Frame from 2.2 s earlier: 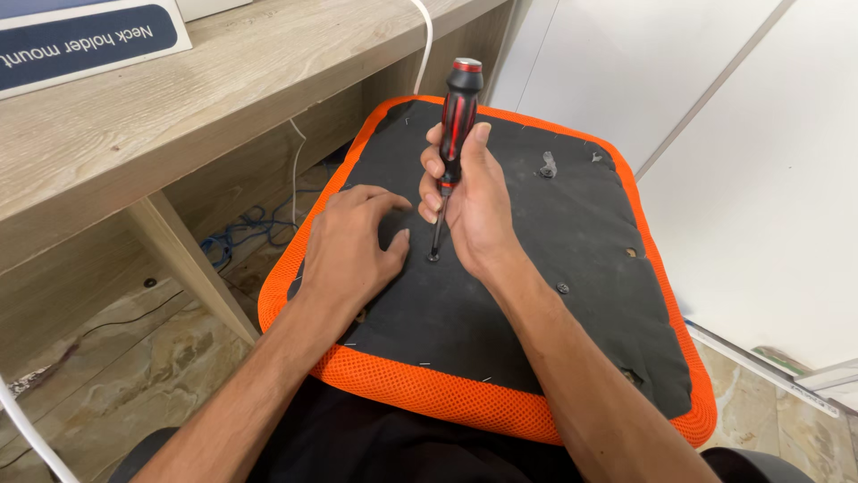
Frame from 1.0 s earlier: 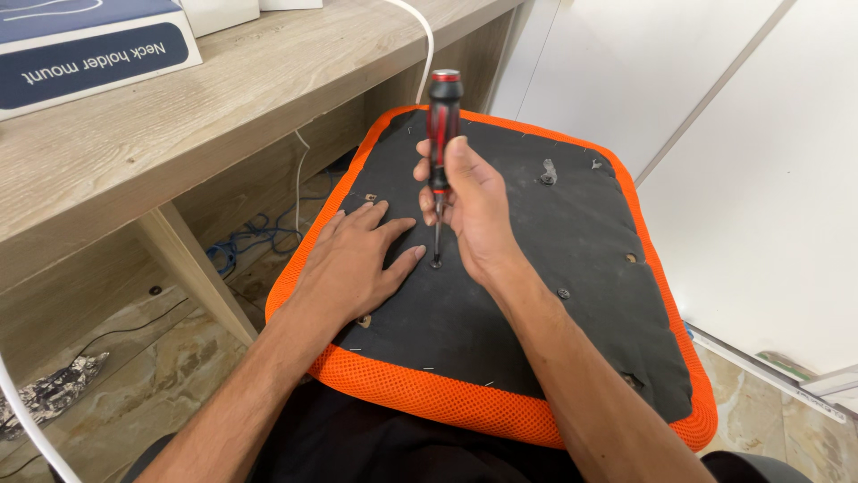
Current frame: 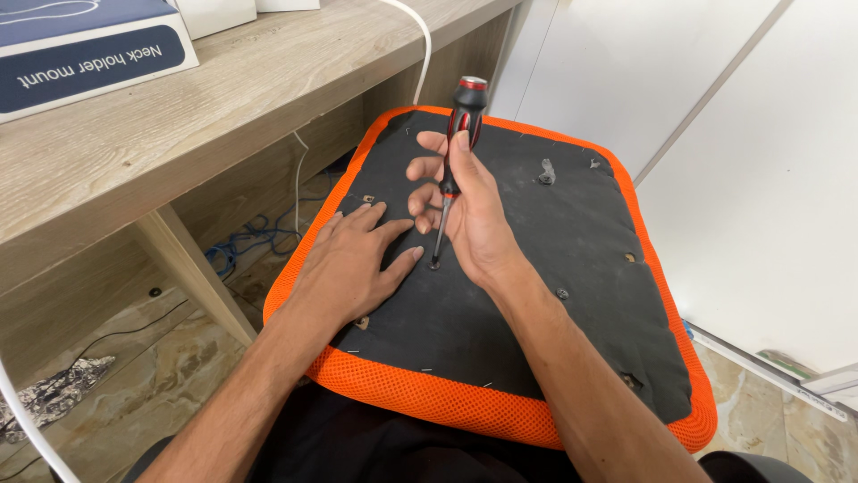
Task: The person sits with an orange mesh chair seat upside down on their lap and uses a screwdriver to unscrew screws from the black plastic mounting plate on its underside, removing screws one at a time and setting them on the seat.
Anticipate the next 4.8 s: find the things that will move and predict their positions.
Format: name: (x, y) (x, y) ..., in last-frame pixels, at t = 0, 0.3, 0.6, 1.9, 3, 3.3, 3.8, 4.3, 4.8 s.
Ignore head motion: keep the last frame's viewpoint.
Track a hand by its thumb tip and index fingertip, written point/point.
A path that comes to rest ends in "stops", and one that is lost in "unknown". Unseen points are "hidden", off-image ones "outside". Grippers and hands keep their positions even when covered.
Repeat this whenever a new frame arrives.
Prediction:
red and black screwdriver: (454, 166) (445, 159) (450, 158) (443, 156) (450, 156) (444, 155) (439, 155) stops
right hand: (469, 141)/(423, 147) (469, 132)/(422, 139) (492, 129)/(418, 143) (463, 134)/(416, 145) (444, 138)/(434, 144) (463, 136)/(418, 144) (446, 138)/(418, 144) (430, 143)/(424, 143) (446, 146)/(407, 150)

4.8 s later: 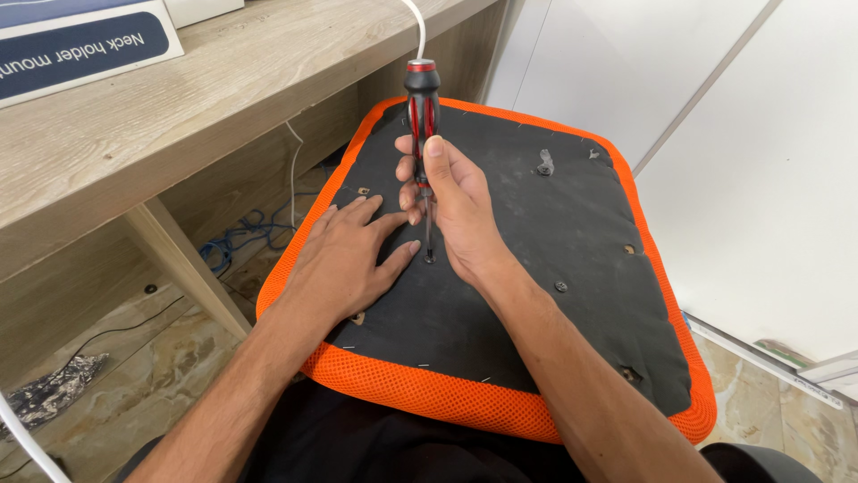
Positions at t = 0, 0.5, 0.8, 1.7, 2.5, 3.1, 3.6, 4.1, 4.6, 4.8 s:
red and black screwdriver: (425, 152) (432, 153) (443, 153) (454, 174) (464, 158) (457, 155) (433, 151) (463, 158) (433, 154) (432, 153)
left hand: (414, 250)/(402, 216) (414, 249)/(401, 215) (414, 250)/(402, 217) (414, 249)/(404, 217) (429, 272)/(430, 256) (423, 267)/(423, 250) (439, 262)/(420, 246) stops
right hand: (438, 142)/(398, 147) (453, 128)/(405, 135) (465, 125)/(415, 139) (450, 131)/(440, 149) (476, 125)/(463, 114) (473, 126)/(458, 108) (437, 144)/(406, 120) (444, 137)/(430, 140) (429, 139)/(413, 141) (456, 128)/(398, 138)

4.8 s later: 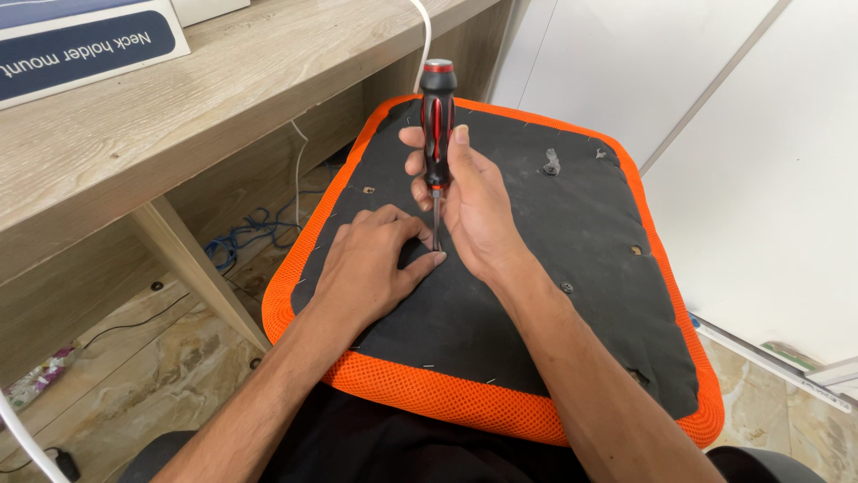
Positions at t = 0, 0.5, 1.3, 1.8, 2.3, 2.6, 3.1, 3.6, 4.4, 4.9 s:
red and black screwdriver: (437, 153) (453, 158) (459, 152) (454, 151) (441, 153) (436, 154) (444, 153) (429, 153) (447, 152) (452, 151)
right hand: (462, 127)/(403, 138) (459, 132)/(429, 117) (466, 130)/(436, 114) (462, 130)/(430, 118) (459, 133)/(413, 134) (433, 141)/(421, 138) (444, 135)/(432, 136) (426, 146)/(409, 139) (467, 131)/(421, 130) (474, 130)/(425, 133)

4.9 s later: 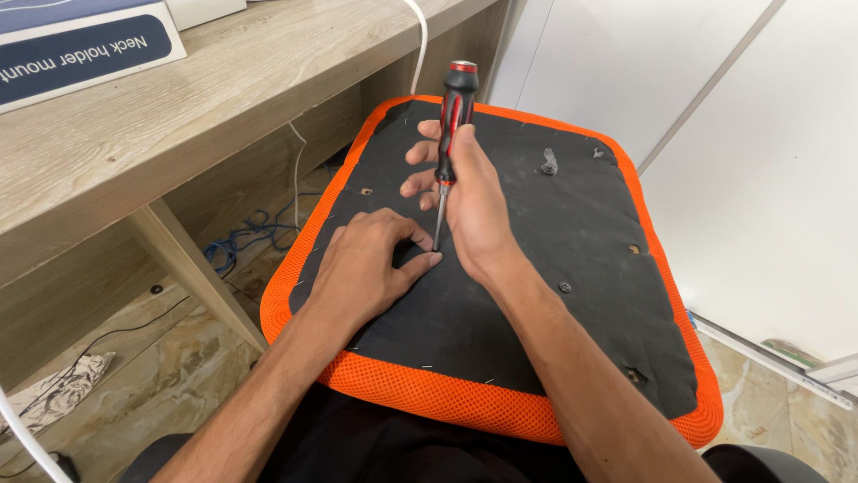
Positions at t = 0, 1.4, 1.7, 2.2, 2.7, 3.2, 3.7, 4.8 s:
red and black screwdriver: (449, 152) (456, 155) (431, 153) (434, 153) (444, 152) (441, 154) (451, 156) (451, 153)
right hand: (471, 130)/(422, 133) (429, 139)/(427, 144) (434, 138)/(410, 141) (421, 142)/(423, 147) (453, 133)/(423, 145) (468, 129)/(422, 156) (491, 119)/(439, 147) (489, 124)/(439, 134)

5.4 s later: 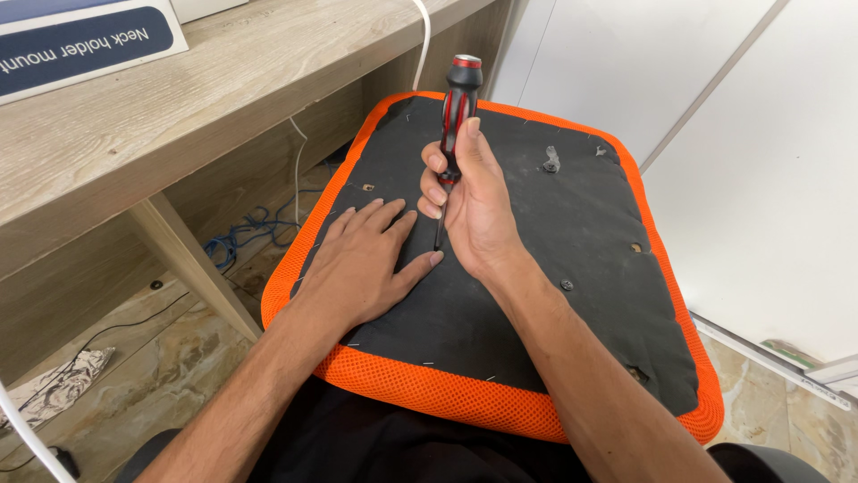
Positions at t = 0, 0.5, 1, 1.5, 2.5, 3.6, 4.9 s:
right hand: (483, 121)/(445, 138) (492, 117)/(430, 142) (489, 119)/(437, 140) (498, 116)/(437, 144) (501, 121)/(435, 145) (488, 120)/(435, 144) (492, 119)/(445, 138)

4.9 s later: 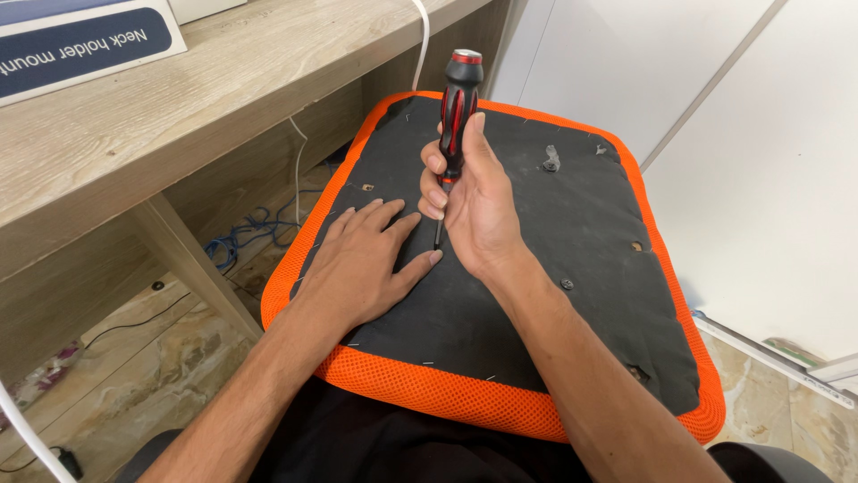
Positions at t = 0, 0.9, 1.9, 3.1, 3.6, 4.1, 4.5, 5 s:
left hand: (436, 259)/(412, 218) (435, 260)/(413, 216) (434, 261)/(416, 215) (434, 265)/(426, 241) stops
right hand: (490, 118)/(443, 137) (499, 119)/(439, 138) (480, 120)/(428, 145) (502, 109)/(436, 134) (507, 114)/(447, 150) (504, 113)/(439, 139) (506, 110)/(437, 135) (489, 117)/(446, 140)

